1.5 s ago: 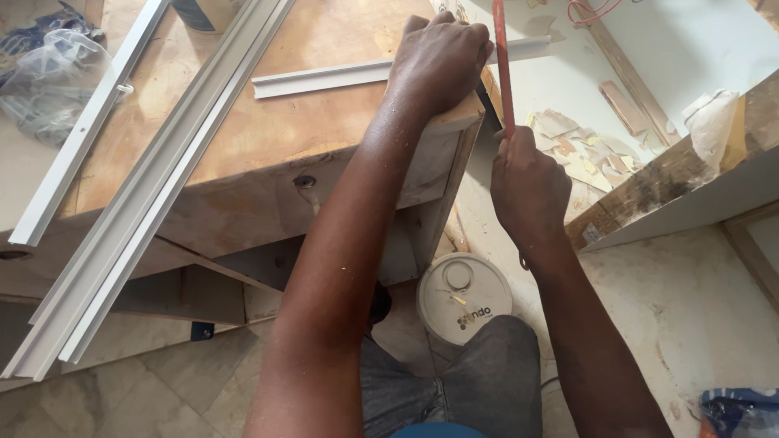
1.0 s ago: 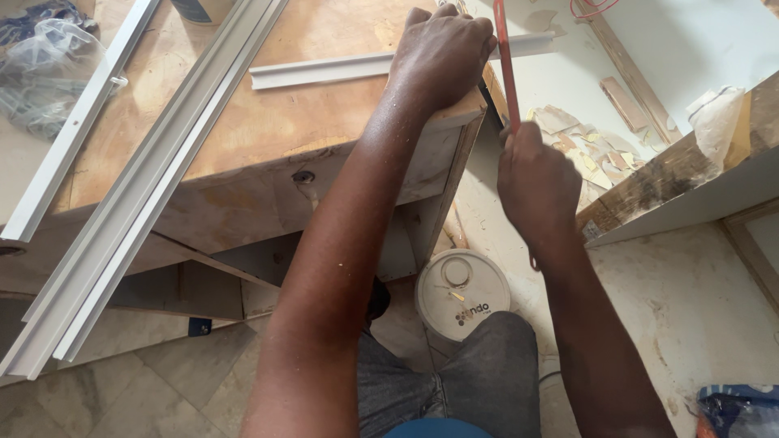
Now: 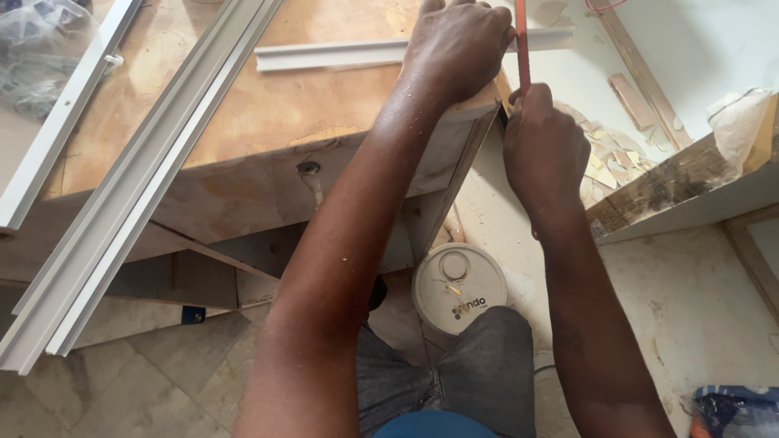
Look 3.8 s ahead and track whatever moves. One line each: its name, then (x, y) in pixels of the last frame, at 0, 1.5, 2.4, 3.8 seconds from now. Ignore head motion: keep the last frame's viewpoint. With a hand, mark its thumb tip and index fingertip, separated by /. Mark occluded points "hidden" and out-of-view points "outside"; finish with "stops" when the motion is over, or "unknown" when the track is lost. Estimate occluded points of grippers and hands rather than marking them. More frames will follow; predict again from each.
red hacksaw blade: (525, 80) (537, 144) (529, 102) (526, 142)
right hand: (521, 103)/(526, 104) (525, 160)/(535, 166) (519, 122)/(528, 131) (515, 163)/(522, 161)

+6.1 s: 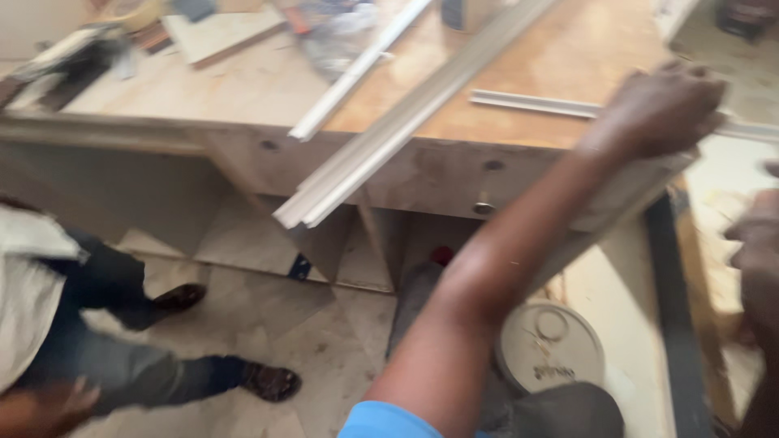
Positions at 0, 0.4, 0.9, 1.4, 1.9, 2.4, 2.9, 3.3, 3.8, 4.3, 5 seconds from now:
red hacksaw blade: hidden (735, 228) (720, 242) (712, 249) (708, 240) (727, 235) (707, 224) (710, 216) (701, 222) (709, 230) (718, 224)
short white aluminium channel: (618, 114) (616, 118) (616, 124) (608, 127) (605, 129) (605, 126) (603, 124) (604, 113) (605, 121) (608, 126) (610, 137)
left hand: (717, 119)/(714, 98) (706, 110)/(704, 113) (720, 129)/(706, 121) (710, 130)/(708, 117) (711, 129)/(709, 116) (708, 124)/(700, 123) (692, 122)/(706, 105) (704, 108)/(704, 100) (707, 120)/(702, 104) (711, 125)/(704, 108) (719, 137)/(708, 128)
right hand: (776, 225)/(774, 211) (706, 244)/(766, 195) (701, 260)/(757, 202) (691, 265)/(749, 209) (690, 253)/(751, 204) (706, 246)/(771, 195) (679, 252)/(730, 192) (681, 229)/(726, 175) (685, 242)/(734, 190) (685, 249)/(736, 196) (701, 241)/(749, 187)

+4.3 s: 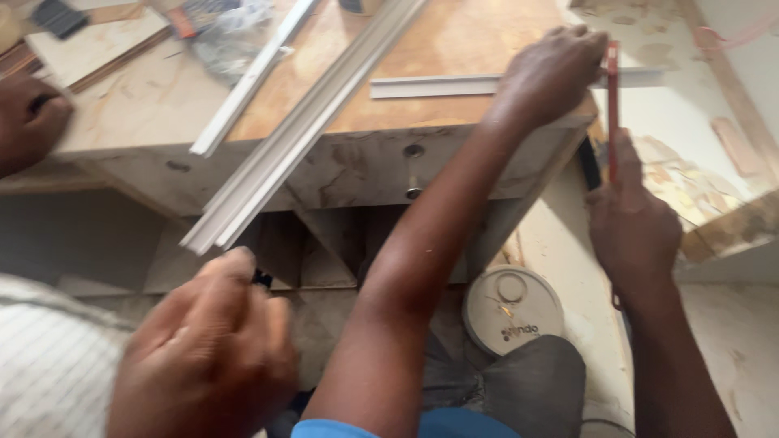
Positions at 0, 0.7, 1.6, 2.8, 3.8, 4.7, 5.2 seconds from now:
red hacksaw blade: (612, 168) (616, 161) (606, 210) (648, 202) (633, 172) (631, 178) (614, 171)
short white aluminium channel: (514, 84) (513, 94) (507, 95) (511, 115) (505, 122) stops
left hand: (601, 68)/(593, 53) (606, 78)/(596, 72) (597, 81)/(584, 77) (593, 113)/(586, 113) (589, 124)/(583, 119) (585, 119)/(582, 117) (573, 121)/(574, 113)
right hand: (595, 190)/(628, 132) (605, 180)/(635, 121) (592, 214)/(639, 171) (647, 211)/(655, 159) (623, 166)/(626, 115) (630, 177)/(630, 132) (609, 200)/(619, 134)

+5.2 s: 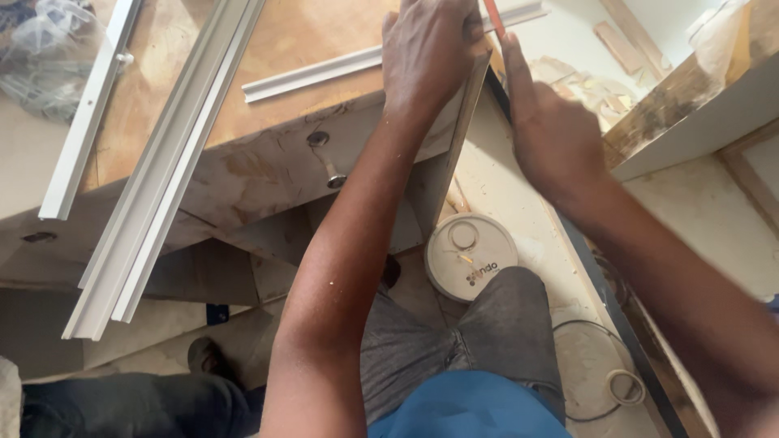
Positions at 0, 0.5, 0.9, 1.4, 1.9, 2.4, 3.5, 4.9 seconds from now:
red hacksaw blade: (520, 79) (561, 111) (545, 114) (554, 109) (548, 102) (527, 96) (522, 85) outside
short white aluminium channel: (393, 54) (393, 46) (395, 50) (397, 46) (393, 45) (391, 40) (389, 28) outside
left hand: (467, 35)/(466, 26) (457, 27)/(465, 22) (473, 26)/(464, 28) (472, 27)/(469, 27) (471, 25)/(468, 25) (462, 23)/(462, 18) outside outside
right hand: (523, 111)/(515, 37) (562, 122)/(565, 59) (540, 127)/(534, 56) (561, 120)/(548, 55) (553, 109)/(538, 49) (541, 116)/(528, 47) (519, 73)/(532, 84) outside/(552, 8)

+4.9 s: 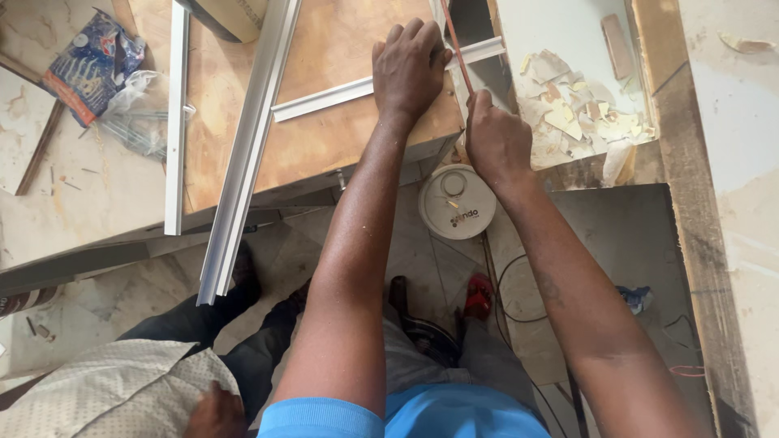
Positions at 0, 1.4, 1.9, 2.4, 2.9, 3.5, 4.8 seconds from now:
red hacksaw blade: (470, 91) (496, 199) (495, 209) (493, 203) (494, 189) (491, 174) (477, 155)
short white aluminium channel: (387, 83) (381, 161) (385, 160) (395, 142) (391, 140) (393, 136) (394, 130)
left hand: (447, 51)/(433, 50) (453, 137)/(439, 122) (449, 151)/(445, 126) (459, 139)/(458, 116) (457, 125)/(450, 115) (458, 122)/(456, 112) (454, 113)/(453, 108)
right hand: (472, 105)/(479, 111) (495, 214)/(504, 211) (495, 214)/(500, 212) (492, 214)/(495, 209) (496, 207)/(495, 200) (492, 186)/(496, 186) (481, 168)/(484, 164)

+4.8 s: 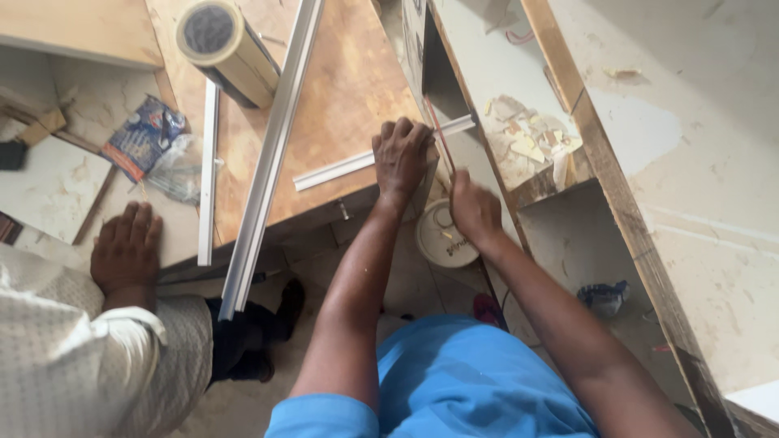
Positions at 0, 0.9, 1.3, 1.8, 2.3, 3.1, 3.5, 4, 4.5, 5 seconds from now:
red hacksaw blade: (453, 170) (454, 171) (448, 150) (454, 174) (456, 152) (453, 155) (452, 159) (455, 165) (447, 147) (455, 170)
right hand: (457, 179)/(460, 177) (456, 181)/(461, 183) (455, 154)/(451, 181) (454, 172)/(457, 170) (457, 165)/(457, 164) (455, 166)/(458, 168) (455, 164)/(459, 166) (451, 167)/(460, 168) (456, 161)/(456, 168) (456, 167)/(459, 170)

